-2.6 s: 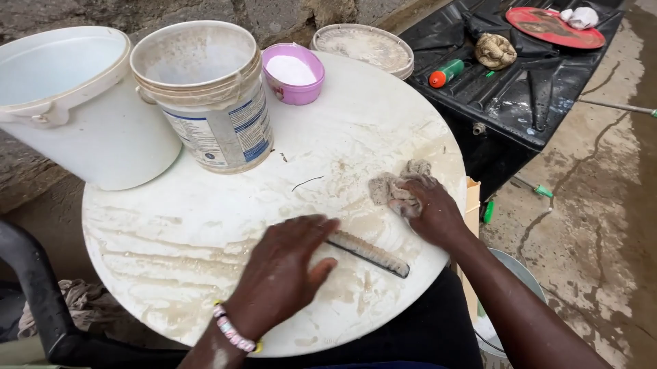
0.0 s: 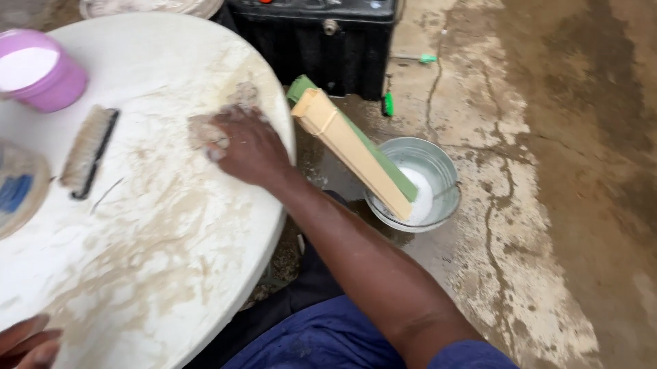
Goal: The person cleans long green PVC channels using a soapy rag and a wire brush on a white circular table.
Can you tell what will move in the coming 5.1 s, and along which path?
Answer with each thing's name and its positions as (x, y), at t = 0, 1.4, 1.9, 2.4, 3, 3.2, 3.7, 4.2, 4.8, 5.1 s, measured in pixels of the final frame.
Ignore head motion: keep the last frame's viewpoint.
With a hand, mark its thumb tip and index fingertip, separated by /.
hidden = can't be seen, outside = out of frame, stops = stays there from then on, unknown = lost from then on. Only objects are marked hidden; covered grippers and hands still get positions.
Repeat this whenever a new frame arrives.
long green PVC channel: hidden outside outside outside outside outside outside (21, 333) (79, 292) (79, 273)
soapy grey rag: (224, 123) hidden hidden (159, 206) (255, 133) (256, 156) (213, 210) (208, 184) (211, 114) (198, 109)

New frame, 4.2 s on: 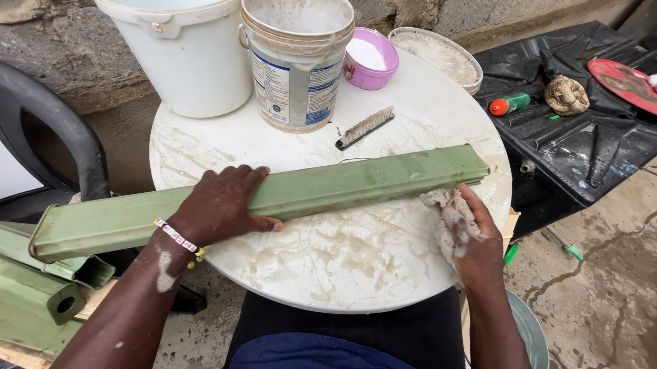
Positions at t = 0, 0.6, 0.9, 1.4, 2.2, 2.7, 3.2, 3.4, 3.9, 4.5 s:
long green PVC channel: (265, 197) (299, 201) (317, 193) (338, 181) (337, 184) (344, 173) (338, 178) (334, 182) (353, 183) (317, 184)
soapy grey rag: (452, 217) (479, 175) (452, 159) (359, 167) (333, 176) (343, 171) (199, 203) (202, 191) (381, 191) (255, 205)
left hand: (284, 227)/(268, 172) (161, 208)/(131, 173) (116, 194)/(143, 195) (132, 182)/(169, 176) (129, 183)/(166, 173) (191, 234)/(151, 170) (219, 237)/(192, 182) (219, 235)/(194, 182) (221, 243)/(196, 190) (220, 244)/(195, 188)
right hand: (446, 213)/(456, 186) (486, 162)/(485, 153) (443, 156)/(444, 147) (354, 166)/(350, 156) (330, 175)/(327, 154) (347, 177)/(326, 155) (201, 210)/(200, 203) (190, 194)/(199, 188) (368, 198)/(375, 187) (246, 226)/(251, 213)

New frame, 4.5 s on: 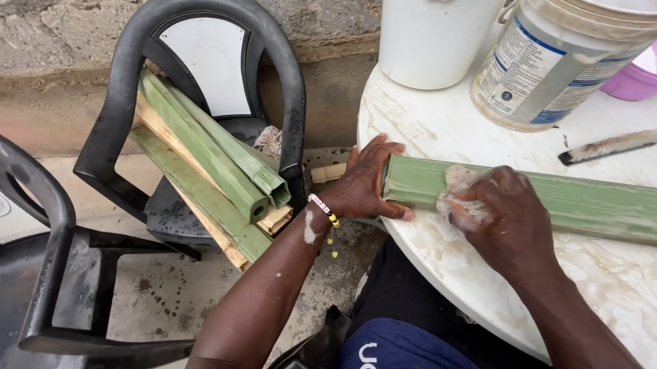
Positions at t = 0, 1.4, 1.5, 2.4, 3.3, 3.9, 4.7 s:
long green PVC channel: (554, 201) (533, 206) (536, 207) (566, 211) (570, 207) (570, 203) (578, 211)
soapy grey rag: (462, 197) outside outside outside outside outside outside
left hand: (413, 221)/(403, 159) (365, 214)/(382, 154) unknown
right hand: (443, 214)/(454, 203) outside outside outside outside outside outside

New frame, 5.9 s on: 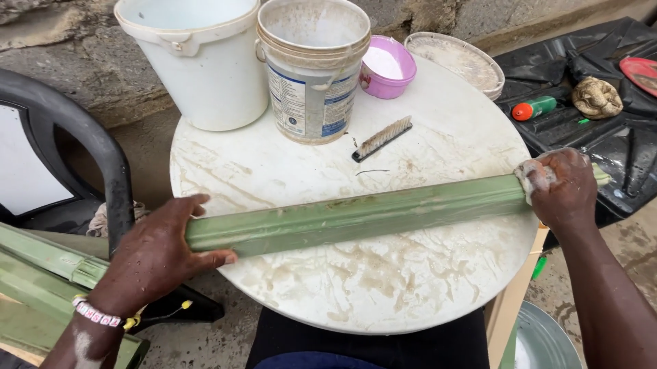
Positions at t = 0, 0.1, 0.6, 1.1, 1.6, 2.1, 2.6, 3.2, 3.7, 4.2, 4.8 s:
long green PVC channel: (395, 212) (392, 201) (420, 188) (415, 189) (391, 188) (394, 192) (416, 187) (415, 190) (383, 195) (305, 204) (322, 205)
soapy grey rag: (536, 177) (529, 166) (294, 193) (466, 168) (331, 196) (278, 207) (315, 196) (273, 203) (554, 149) (395, 181) (486, 182)
left hand: (235, 252)/(207, 197) (231, 248)/(210, 214) (269, 232)/(241, 165) (265, 240)/(242, 203) (269, 238)/(246, 197) (268, 236)/(251, 197) (271, 240)/(253, 199) (263, 246)/(247, 205) (256, 244)/(243, 201) (173, 248)/(192, 228) (341, 231)/(317, 195)
right hand: (531, 166)/(534, 167) (524, 159)/(530, 160) (268, 188)/(278, 187) (455, 163)/(466, 163) (308, 205)/(310, 193) (259, 199)/(270, 188) (306, 188)/(317, 182) (259, 192)/(274, 192) (551, 138)/(553, 145) (393, 159)/(397, 173) (487, 179)/(476, 170)

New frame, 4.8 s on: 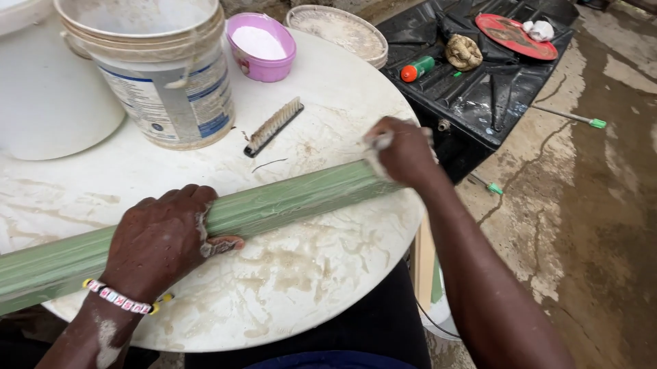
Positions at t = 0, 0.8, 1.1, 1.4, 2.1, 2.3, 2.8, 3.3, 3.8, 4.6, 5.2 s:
long green PVC channel: (216, 221) (216, 224) (216, 222) (217, 218) (218, 217) (205, 227) (193, 234) (178, 238) (170, 242) (177, 245) (194, 233)
soapy grey rag: (382, 154) (357, 154) (381, 140) (398, 162) (417, 138) (339, 189) (373, 147) (396, 139) (375, 152) (389, 177) (385, 121)
left hand: (245, 244)/(207, 211) (248, 245)/(206, 213) (247, 244)/(207, 213) (249, 242)/(211, 210) (255, 237)/(211, 209) (250, 240)/(211, 214) (247, 245)/(237, 213) (244, 255)/(236, 203) (226, 262)/(186, 210) (224, 268)/(185, 212) (219, 265)/(183, 205)
right hand: (382, 150)/(370, 144) (356, 138)/(341, 140) (373, 104)/(384, 136) (389, 143)/(407, 148) (415, 119)/(423, 130) (324, 169)/(346, 176) (376, 140)/(384, 138) (413, 129)/(411, 113) (361, 141)/(376, 158) (387, 168)/(389, 164) (392, 119)/(377, 123)

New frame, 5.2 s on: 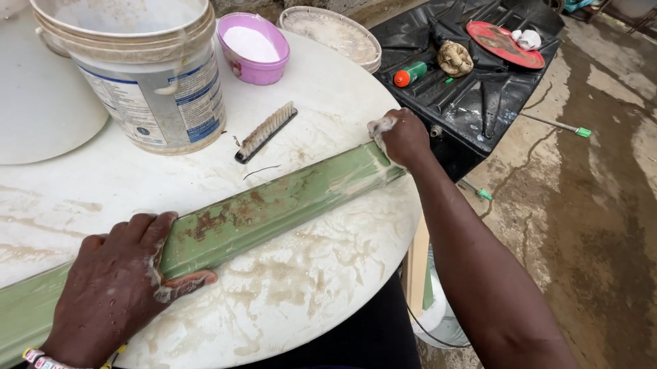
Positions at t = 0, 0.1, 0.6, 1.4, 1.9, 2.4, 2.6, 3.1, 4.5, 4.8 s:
long green PVC channel: (185, 246) (185, 246) (192, 248) (188, 248) (174, 252) (162, 257) (166, 250) (244, 219) (286, 195) (285, 193)
soapy grey rag: (382, 131) (372, 140) (391, 146) (399, 148) (378, 174) (238, 232) (238, 226) (317, 181) (269, 187) (231, 201)
left hand: (211, 279)/(174, 216) (211, 280)/(173, 219) (218, 281)/(184, 220) (218, 282)/(186, 221) (223, 280)/(182, 220) (221, 277)/(188, 215) (216, 273)/(179, 213) (283, 240)/(245, 182) (143, 308)/(94, 234) (141, 307)/(84, 227)
right hand: (389, 130)/(373, 134) (364, 138)/(373, 148) (384, 142)/(383, 140) (393, 110)/(380, 113) (395, 143)/(392, 150) (235, 237)/(251, 206) (240, 238)/(250, 214) (313, 187)/(326, 169) (263, 190)/(272, 171) (223, 202)/(232, 192)

